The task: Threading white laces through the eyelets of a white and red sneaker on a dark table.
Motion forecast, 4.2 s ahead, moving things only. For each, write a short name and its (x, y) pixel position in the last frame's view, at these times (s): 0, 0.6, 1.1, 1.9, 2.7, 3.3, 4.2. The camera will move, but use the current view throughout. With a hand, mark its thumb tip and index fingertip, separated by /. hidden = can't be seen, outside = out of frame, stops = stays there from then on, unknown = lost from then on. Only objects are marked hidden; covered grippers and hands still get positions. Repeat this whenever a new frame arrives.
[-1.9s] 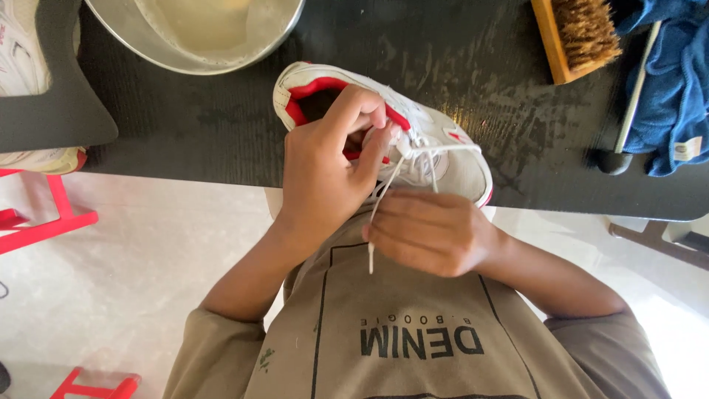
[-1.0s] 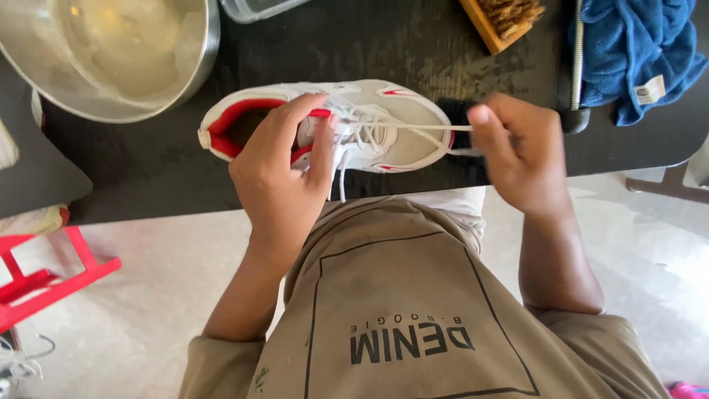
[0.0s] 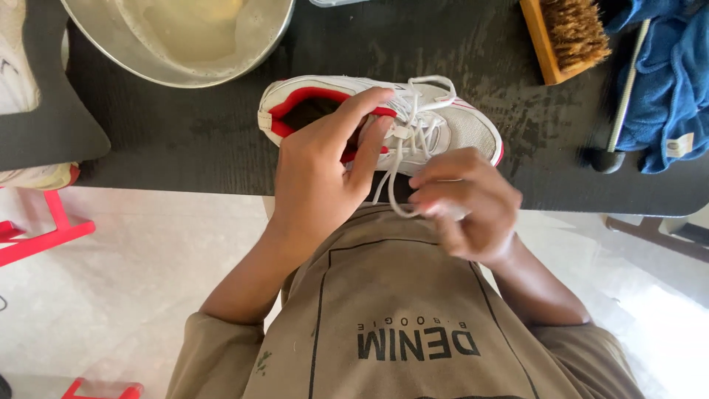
white and red sneaker: (382, 124) (374, 129) (373, 121) (368, 119) (374, 121) (385, 128) (377, 126)
white shoelace: (401, 155) (401, 161) (411, 119) (411, 108) (400, 163) (405, 159) (413, 127)
left hand: (385, 124)/(390, 97) (375, 159)/(376, 159) (386, 150)/(361, 173) (373, 149)/(350, 180) (370, 149)/(365, 162) (376, 157)/(370, 162) (371, 158)/(371, 157)
right hand: (427, 201)/(413, 202) (409, 146)/(409, 138) (391, 156)/(408, 152) (409, 150)/(397, 150) (403, 136)/(393, 150) (404, 151)/(404, 150) (408, 164)/(416, 185)

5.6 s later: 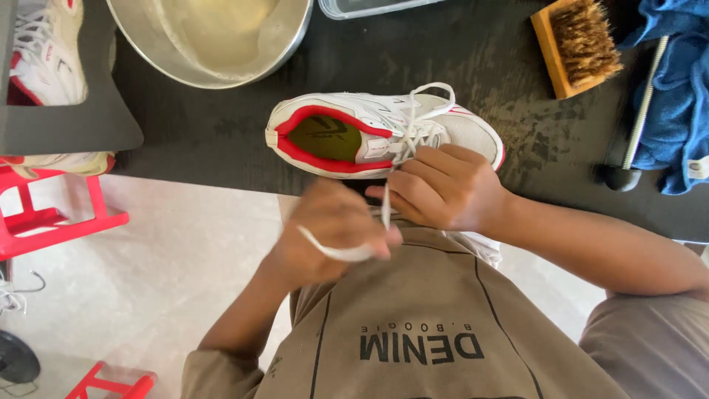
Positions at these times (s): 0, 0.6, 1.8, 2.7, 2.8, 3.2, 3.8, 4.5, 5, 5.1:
white and red sneaker: (385, 135) (392, 116) (400, 105) (396, 111) stops
white shoelace: (393, 177) (399, 193) (407, 148) (438, 165) (425, 172) (407, 177) (429, 189) (415, 181) (412, 174) (411, 173)
left hand: (365, 247)/(392, 248) (383, 151)/(377, 125) (382, 133)/(400, 126) (375, 145)/(408, 133) (406, 178)/(424, 164) (400, 187)/(411, 192) (370, 241)/(406, 216) (420, 216)/(413, 217) (370, 159)/(355, 131) (383, 129)/(362, 104)
right hand: (384, 185)/(396, 182) (407, 292)/(404, 282) (393, 231)/(403, 238) (478, 235)/(469, 227) (435, 242)/(428, 232) (415, 235)/(427, 230) (418, 272)/(405, 271) (478, 197)/(440, 193) (473, 144)/(464, 149) (451, 136)/(443, 137)

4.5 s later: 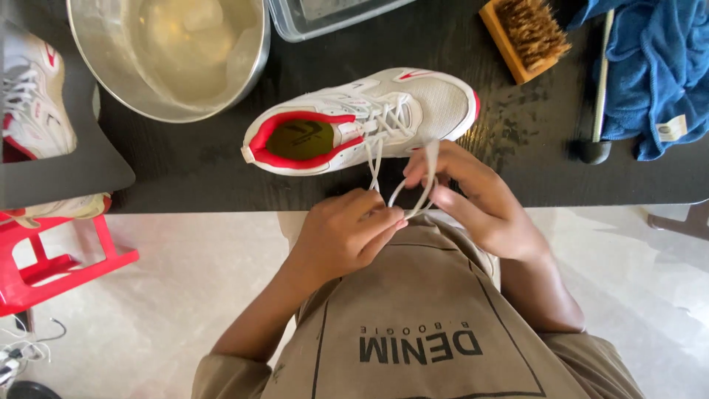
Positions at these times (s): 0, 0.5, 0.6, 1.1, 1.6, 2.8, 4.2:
white shoelace: (388, 183) (385, 176) (383, 175) (379, 156) (371, 154) (378, 155) (370, 157)
left hand: (400, 215)/(394, 217) (340, 168)/(322, 144) (347, 139)/(325, 119) (359, 121)/(339, 101) (346, 117)/(340, 106) (349, 135)/(353, 117) (359, 148)/(330, 149)
right hand: (442, 189)/(412, 190) (436, 140)/(429, 146) (414, 136)/(407, 138) (392, 127)/(390, 135) (384, 137)/(370, 133) (383, 128)/(373, 116) (375, 117)/(363, 115)

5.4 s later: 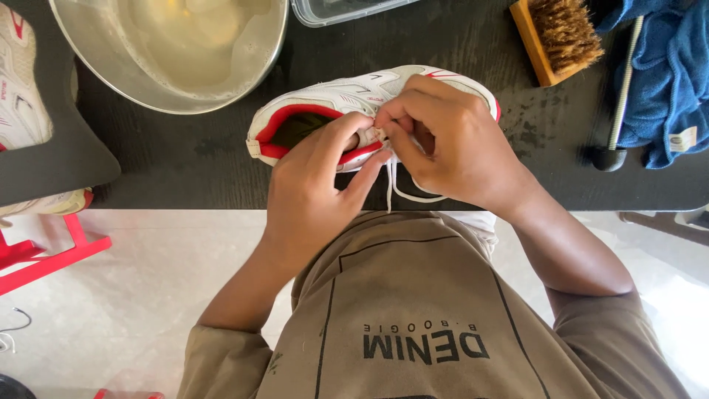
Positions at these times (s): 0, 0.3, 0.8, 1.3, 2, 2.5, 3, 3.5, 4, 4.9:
white shoelace: (393, 172) (396, 165) (401, 166) (398, 171) (394, 171) (395, 175) (391, 170) (394, 170) (398, 168) (387, 129)
left hand: (386, 151)/(369, 126) (378, 134)/(367, 111) (372, 120)/(356, 112) (366, 124)/(353, 122) (365, 126)/(355, 129) (368, 136)/(363, 133) (369, 130)/(376, 117) (379, 136)/(382, 123) (367, 126)/(367, 145) (369, 126)/(379, 123)
right hand: (397, 124)/(383, 131) (404, 134)/(382, 123) (397, 119)/(395, 115) (394, 128)/(385, 120) (376, 129)/(384, 132) (393, 128)/(392, 129) (393, 114)/(400, 115) (386, 132)/(398, 119) (384, 131)/(393, 123) (395, 129)/(392, 108)

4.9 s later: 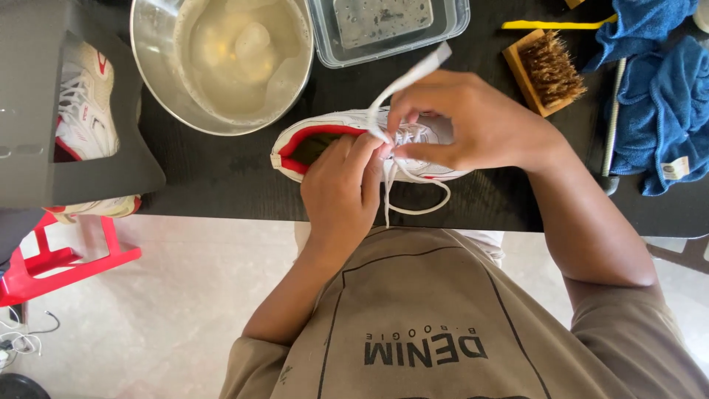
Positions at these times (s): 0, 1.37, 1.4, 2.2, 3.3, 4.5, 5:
white and red sneaker: (379, 146) (384, 158) (386, 158) (387, 156) (386, 149) (393, 154) (385, 156)
white shoelace: (390, 150) (387, 124) (389, 123) (416, 124) (405, 138) (379, 138) (392, 129)
left hand: (374, 147)/(384, 145) (399, 167)/(385, 132) (400, 167)/(384, 132) (379, 163)/(390, 138) (379, 156)/(370, 134) (365, 131)/(391, 87) (416, 179)/(398, 190)
right hand: (397, 150)/(394, 132) (397, 139)/(419, 140) (396, 138)/(419, 140) (418, 88)/(432, 91) (432, 85)/(444, 95) (394, 155)/(394, 153) (402, 126)/(364, 126)

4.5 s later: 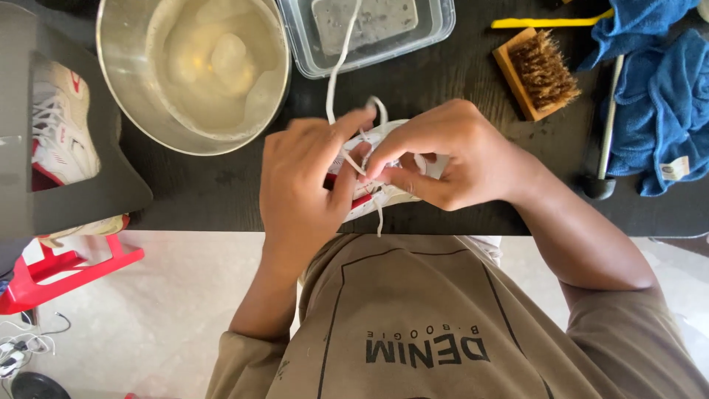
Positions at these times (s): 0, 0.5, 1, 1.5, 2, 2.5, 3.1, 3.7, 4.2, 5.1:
white and red sneaker: (374, 172) (363, 180) (363, 180) (361, 182) (359, 181) (362, 177) (364, 177) (367, 176) (359, 179) (367, 177)
white shoelace: (357, 161) (368, 153) (415, 190) (391, 182) (380, 176) (391, 175) (384, 172) stops
left hand: (343, 151)/(366, 108) (394, 205)/(377, 215) (409, 249)/(427, 227) (327, 179)/(351, 159) (327, 171)/(346, 161) (327, 162)/(341, 186) (342, 155)/(349, 170) (339, 149)/(342, 159) (354, 178)/(352, 170) (359, 149)/(344, 159)
right hand: (372, 177)/(372, 177) (376, 153)/(341, 147) (427, 57)/(394, 96) (375, 138)/(381, 131) (373, 140)/(370, 139) (377, 145)/(375, 152) (380, 133)/(385, 138) (380, 191)/(379, 175) (395, 181)/(395, 185) (369, 178)/(379, 190)

